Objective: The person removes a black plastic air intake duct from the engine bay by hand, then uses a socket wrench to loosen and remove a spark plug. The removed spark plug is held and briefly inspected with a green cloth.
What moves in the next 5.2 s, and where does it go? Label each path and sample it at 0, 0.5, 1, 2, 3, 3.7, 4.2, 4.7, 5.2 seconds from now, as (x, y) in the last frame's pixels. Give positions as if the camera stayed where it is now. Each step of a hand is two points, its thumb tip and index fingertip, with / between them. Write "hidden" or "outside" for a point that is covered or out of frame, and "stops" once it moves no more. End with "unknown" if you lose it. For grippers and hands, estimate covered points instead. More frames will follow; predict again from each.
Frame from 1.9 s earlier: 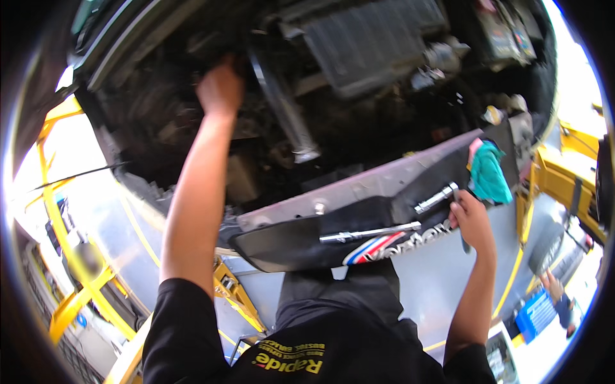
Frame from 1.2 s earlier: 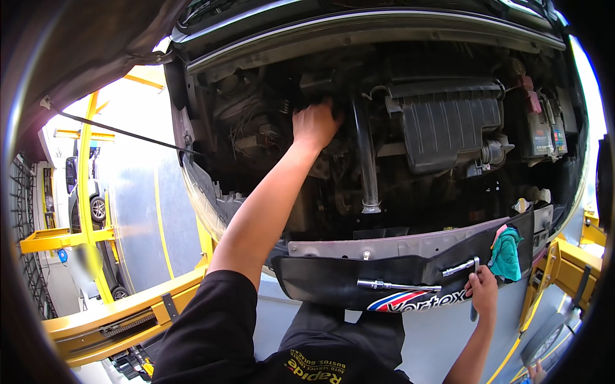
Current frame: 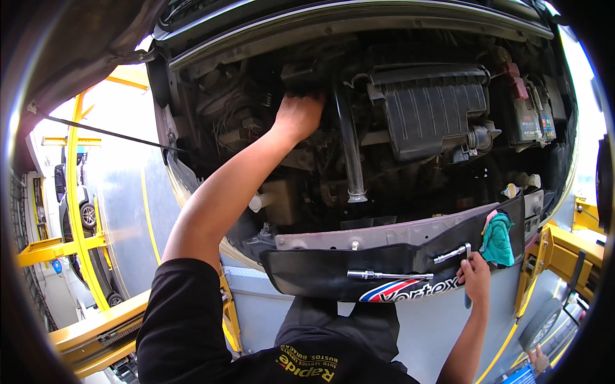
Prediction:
black plastic air intake duct: (343, 117) (343, 117) (343, 117) (343, 117) (343, 117) (343, 107) (334, 110) (327, 116) (323, 116)
left hand: (315, 103)/(318, 95) (313, 110)/(314, 101) (316, 105)/(309, 105) outside (324, 91)/(315, 56) (319, 86)/(312, 58) (304, 86)/(300, 60) (300, 85)/(298, 58) (293, 86)/(290, 60)
right hand: (465, 262)/(463, 262) (464, 263)/(462, 264) (463, 263)/(462, 263) (465, 263)/(464, 262) (466, 245)/(476, 233) (345, 156)/(361, 143) (334, 159)/(351, 138) (329, 159)/(346, 138) (329, 161)/(342, 136)

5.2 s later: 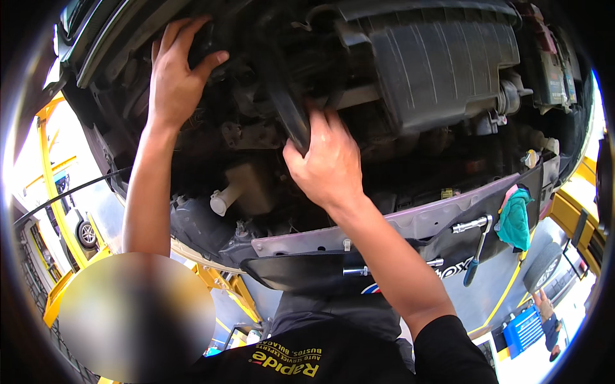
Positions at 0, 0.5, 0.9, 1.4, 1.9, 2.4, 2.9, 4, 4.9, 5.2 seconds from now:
black plastic air intake duct: (274, 82) (272, 77) (272, 79) (270, 72) (273, 80) (258, 76) (260, 80) (261, 78) (272, 71) (281, 62)
left hand: (221, 50)/(208, 16) (217, 55)/(208, 20) (221, 54)/(207, 20) (215, 56)/(198, 22) (213, 62)/(200, 27) (202, 77)/(190, 42) (198, 85)/(188, 49) (210, 78)/(198, 43) (182, 52)/(195, 32) (187, 27)/(203, 14)
right hand: (294, 144)/(307, 104) (292, 144)/(308, 107) (296, 145)/(305, 108) (304, 149)/(311, 109) (303, 154)/(309, 109) (291, 159)/(303, 116) (288, 163)/(301, 115) (309, 183)/(328, 127) (305, 180)/(327, 131) (313, 166)/(333, 121)

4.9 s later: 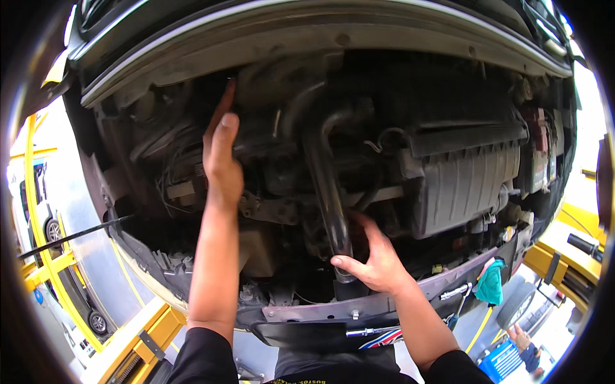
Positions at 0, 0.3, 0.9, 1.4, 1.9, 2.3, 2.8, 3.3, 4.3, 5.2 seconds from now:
black plastic air intake duct: (318, 158) (332, 155) (334, 145) (335, 144) (334, 133) (331, 133) (334, 143) (339, 164) (322, 157) (324, 156)
left hand: (227, 113)/(236, 84) (240, 85)/(248, 65) (299, 126)/(271, 85) (304, 140)/(267, 92) (304, 150)/(269, 101) (299, 145)/(263, 97) (292, 124)/(263, 84) (316, 121)/(318, 100) (338, 91)/(345, 69) (347, 100)/(367, 64)
right hand: (333, 261)/(350, 214) (343, 251)/(361, 211) (378, 96)/(397, 93) (391, 116)/(402, 110) (400, 124)/(407, 113) (382, 126)/(396, 122) (386, 111)/(404, 105) (365, 202)/(365, 196) (359, 205)/(354, 196) (345, 183)/(349, 186)

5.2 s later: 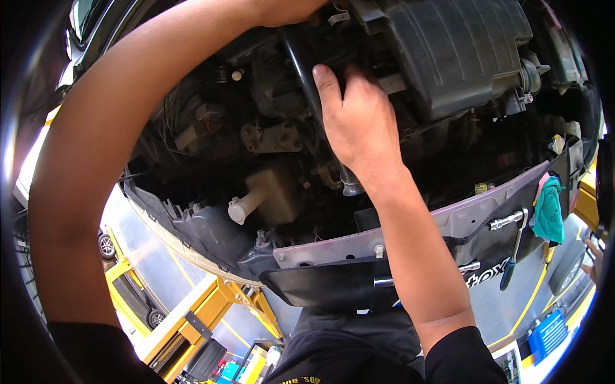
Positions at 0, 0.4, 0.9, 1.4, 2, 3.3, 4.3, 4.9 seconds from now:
black plastic air intake duct: (302, 58) (298, 52) (301, 58) (314, 64) (314, 75) (314, 77) (281, 95) (296, 82)
left hand: (310, 5)/outside (309, 5)/outside outside (322, 2)/outside (293, 61)/(288, 40) (367, 197)/(349, 169) (367, 188)/(341, 171) (380, 195)/(369, 185)
right hand: (320, 69)/(339, 85) (315, 121)/(337, 91) (332, 137)/(352, 94) (378, 198)/(379, 162) (371, 189)/(379, 173) (415, 179)/(412, 170) (392, 186)/(390, 182) (384, 173)/(383, 176)

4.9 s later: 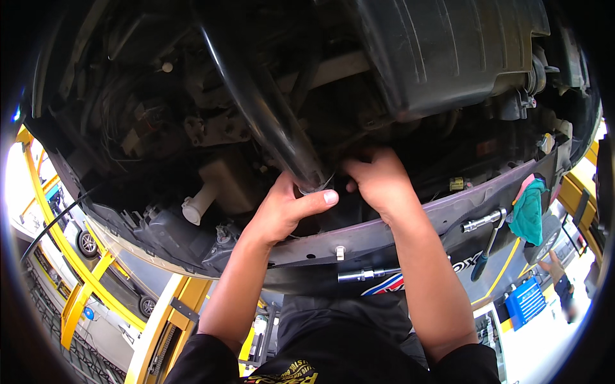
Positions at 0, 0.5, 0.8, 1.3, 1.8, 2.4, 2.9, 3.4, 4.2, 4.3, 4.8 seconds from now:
black plastic air intake duct: (231, 67) (226, 69) (225, 65) (225, 67) (229, 73) (232, 70) (236, 72) (244, 72) (253, 89) stops
left hand: (337, 197)/(326, 178) (326, 189)/(313, 177) (311, 190)/(305, 171) (306, 187)/(294, 153) (329, 177)/(303, 158) (328, 174)/(310, 152) (318, 183)/(301, 153) (319, 182)/(299, 146) (329, 186)/(338, 175) (333, 178)/(335, 173) (344, 158)/(347, 144)
right hand: (344, 163)/(343, 164) (348, 167)/(351, 168) (344, 161)/(339, 163) (345, 166)/(347, 169) (350, 155)/(351, 152) (338, 155)/(337, 159) (350, 171)/(347, 167) (346, 168)/(352, 166) (352, 157)/(363, 158) (349, 158)/(365, 153) (357, 155)/(349, 159)

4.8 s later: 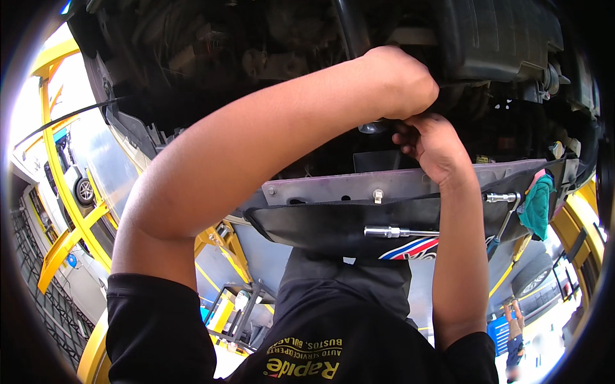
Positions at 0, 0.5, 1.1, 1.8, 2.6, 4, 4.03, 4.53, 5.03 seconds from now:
black plastic air intake duct: (352, 24) (352, 24) (352, 24) (374, 30) (379, 31) (378, 27) (379, 27) (376, 34) (366, 37)
thin twisted metal wire tie: hidden (375, 117) (387, 122) (401, 128) (405, 133) (400, 131) (400, 131) (397, 130) (398, 127)
left hand: (395, 111)/(398, 101) (390, 101)/(388, 99) (388, 103)/(398, 96) (382, 142)/(393, 129) (392, 141)/(400, 135) (389, 136)/(398, 135) (389, 136)/(398, 134) (387, 135)/(392, 134) (377, 155)/(384, 150)
right hand: (404, 113)/(395, 118) (394, 115)/(393, 120) (400, 127)/(399, 136) (409, 119)/(408, 127) (411, 131)/(410, 138) (404, 128)/(409, 138) (404, 127)/(408, 138) (403, 133)/(407, 142) (418, 133)/(418, 122)

